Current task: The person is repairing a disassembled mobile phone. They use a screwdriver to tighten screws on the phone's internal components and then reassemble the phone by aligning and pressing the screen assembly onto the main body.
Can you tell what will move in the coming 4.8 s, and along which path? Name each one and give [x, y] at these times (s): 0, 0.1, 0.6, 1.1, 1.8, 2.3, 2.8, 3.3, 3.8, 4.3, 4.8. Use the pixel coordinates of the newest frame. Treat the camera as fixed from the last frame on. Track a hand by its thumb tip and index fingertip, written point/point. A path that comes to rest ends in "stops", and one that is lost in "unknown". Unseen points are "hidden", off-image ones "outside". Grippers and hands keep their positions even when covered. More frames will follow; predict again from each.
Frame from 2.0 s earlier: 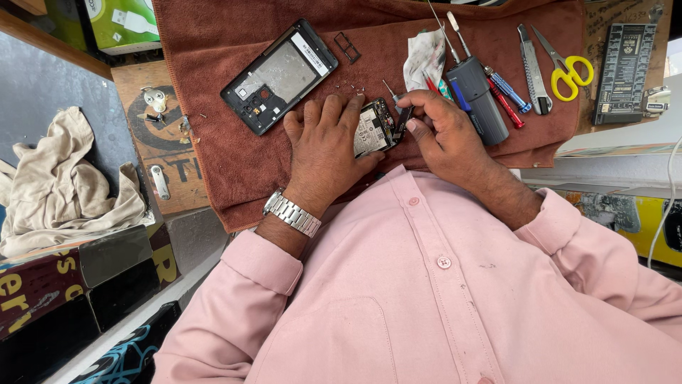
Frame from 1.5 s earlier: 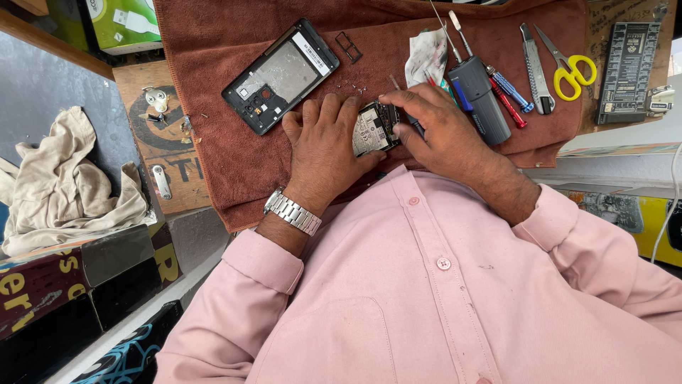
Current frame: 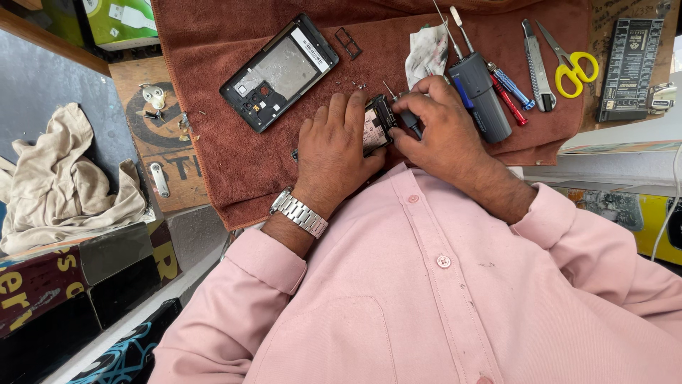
opened phone body with battery: [370, 130] [368, 128] [365, 125] [364, 126] [352, 126] [369, 142] [368, 149] [353, 139] [375, 143] [372, 142] [376, 148]
small black phone component: [385, 113] [381, 109] [377, 106] [376, 106] [377, 120] [378, 129] [377, 135] [377, 127] [380, 130] [383, 126] [386, 133]
left hand: [378, 152]/[360, 91] [375, 150]/[360, 89] [377, 144]/[354, 84] [377, 145]/[353, 86] [373, 114]/[352, 106] [373, 118]/[356, 122] [374, 122]/[363, 127] [371, 134]/[368, 121] [367, 131]/[372, 126] [383, 141]/[368, 130] [389, 142]/[371, 143]
right hand: [393, 134]/[398, 111] [393, 130]/[402, 114] [389, 121]/[391, 105] [390, 119]/[391, 109] [385, 130]/[389, 122] [385, 138]/[389, 115] [384, 142]/[382, 143] [388, 141]/[380, 137] [389, 143]/[382, 138] [395, 132]/[390, 115] [399, 134]/[392, 124]

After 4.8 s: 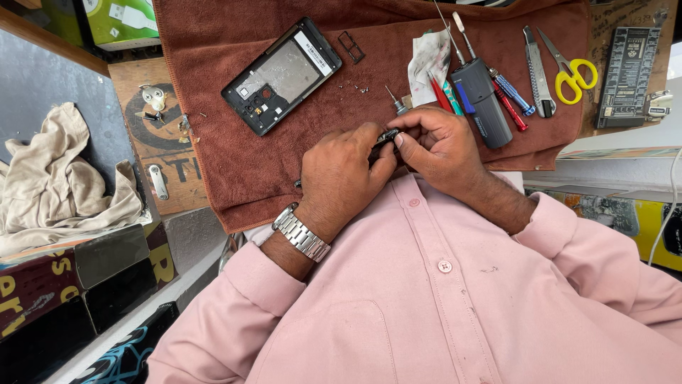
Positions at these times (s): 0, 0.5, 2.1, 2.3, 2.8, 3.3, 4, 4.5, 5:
opened phone body with battery: [376, 151] [372, 148] [360, 155] [360, 155] [360, 155] [360, 155] [360, 155] [360, 155] [355, 158]
small black phone component: [387, 137] [383, 132] [374, 139] [374, 139] [374, 139] [374, 139] [374, 139] [374, 139] [370, 143]
silver precision screwdriver: [401, 108] [401, 108] [401, 108] [401, 108] [449, 124] [415, 109] [422, 120] [408, 125] [381, 128]
left hand: [390, 146]/[372, 147] [385, 144]/[370, 140] [355, 118]/[340, 88] [349, 112]/[340, 87] [359, 105]/[349, 101] [360, 97]/[353, 91] [366, 123]/[359, 119] [365, 128]/[359, 122] [363, 140]/[354, 120]
right hand: [400, 138]/[393, 128] [396, 140]/[390, 122] [452, 21]/outside [437, 122]/[443, 98] [437, 142]/[445, 114] [404, 102]/[404, 82] [422, 98]/[435, 79] [415, 107]/[426, 85] [377, 121]/[379, 99]

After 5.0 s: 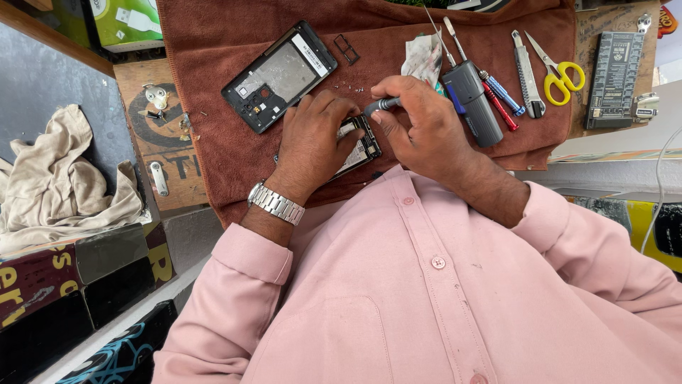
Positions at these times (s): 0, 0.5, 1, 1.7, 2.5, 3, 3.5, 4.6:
opened phone body with battery: [354, 154] [354, 153] [352, 155] [345, 158] [345, 158] [345, 158] [345, 158] [342, 165]
silver precision screwdriver: [382, 105] [374, 112] [363, 120] [374, 111] [362, 123] [359, 119] [358, 116] hidden
left hand: [362, 137]/[353, 116] [364, 143]/[356, 118] [363, 142]/[351, 114] [338, 96]/[333, 91] [339, 94]/[327, 92] [348, 102]/[332, 105] [350, 111]/[342, 105] [361, 133]/[348, 120]
right hand: [376, 115]/[378, 93] [372, 122]/[370, 103] [361, 129]/[365, 115] [357, 120]/[366, 101] [357, 131]/[361, 116] [352, 123]/[359, 106] [350, 126]/[362, 109] [367, 134]/[353, 124]

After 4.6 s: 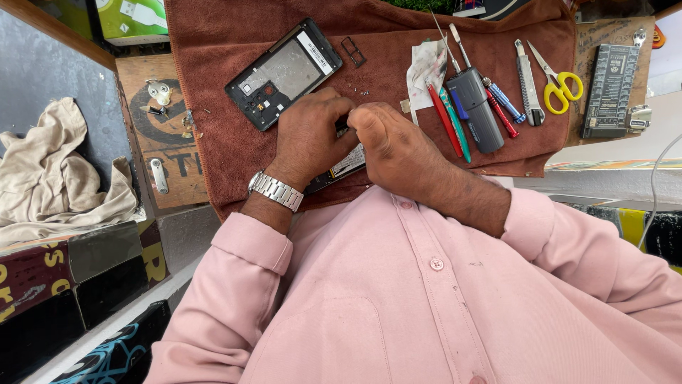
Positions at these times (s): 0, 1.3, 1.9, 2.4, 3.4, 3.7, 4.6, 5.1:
left hand: [363, 133]/[350, 119] [361, 129]/[356, 119] [365, 124]/[359, 116] [368, 138]/[365, 115] [365, 128]/[356, 112] [359, 99]/[341, 115] [352, 94]/[339, 97] [360, 115]/[357, 110]
right hand: [370, 133]/[357, 122] [375, 124]/[389, 110] [386, 124]/[398, 103] [389, 122]/[395, 103] [375, 126]/[380, 108] [373, 125]/[379, 106] [376, 128]/[375, 108] [365, 119]/[377, 92]

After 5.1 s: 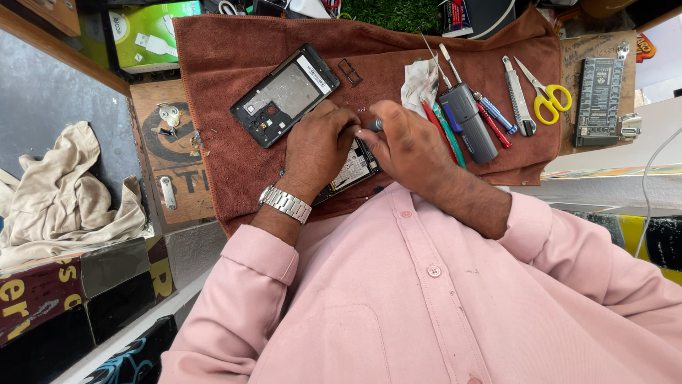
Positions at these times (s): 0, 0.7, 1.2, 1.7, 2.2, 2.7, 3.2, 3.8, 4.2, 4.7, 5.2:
silver precision screwdriver: [375, 125] [378, 122] [376, 123] [373, 124] [373, 123] [373, 121] [373, 120] [367, 129] [368, 129] [372, 126] [399, 109]
right hand: [363, 134]/[372, 109] [364, 132]/[375, 110] [361, 132]/[364, 117] [360, 134]/[370, 110] [365, 135]/[364, 117] [360, 141]/[358, 122] [363, 132]/[363, 99] [365, 137]/[360, 111] [369, 138]/[360, 116] [361, 133]/[368, 109] [388, 114]/[412, 79]

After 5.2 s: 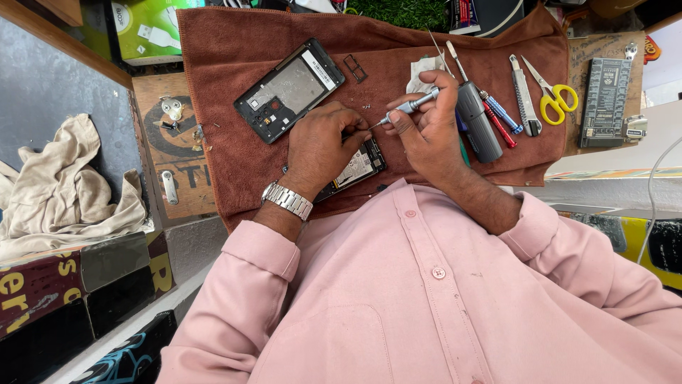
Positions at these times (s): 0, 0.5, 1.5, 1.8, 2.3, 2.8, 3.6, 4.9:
silver precision screwdriver: [406, 108] [399, 117] [403, 131] [399, 134] [387, 141] [390, 139] [394, 136] hidden
left hand: [370, 138]/[361, 132] [370, 137]/[361, 131] [378, 170]/[374, 142] [378, 170]/[374, 141] [376, 159]/[374, 141] [370, 141]/[360, 133] [367, 116]/[364, 97] [350, 102]/[334, 110]
right hand: [394, 113]/[420, 77] [393, 126]/[406, 92] [394, 141]/[405, 115] [392, 144]/[398, 120] [391, 142]/[388, 128] [392, 137]/[386, 116] [383, 137]/[384, 108] [375, 147]/[377, 123]

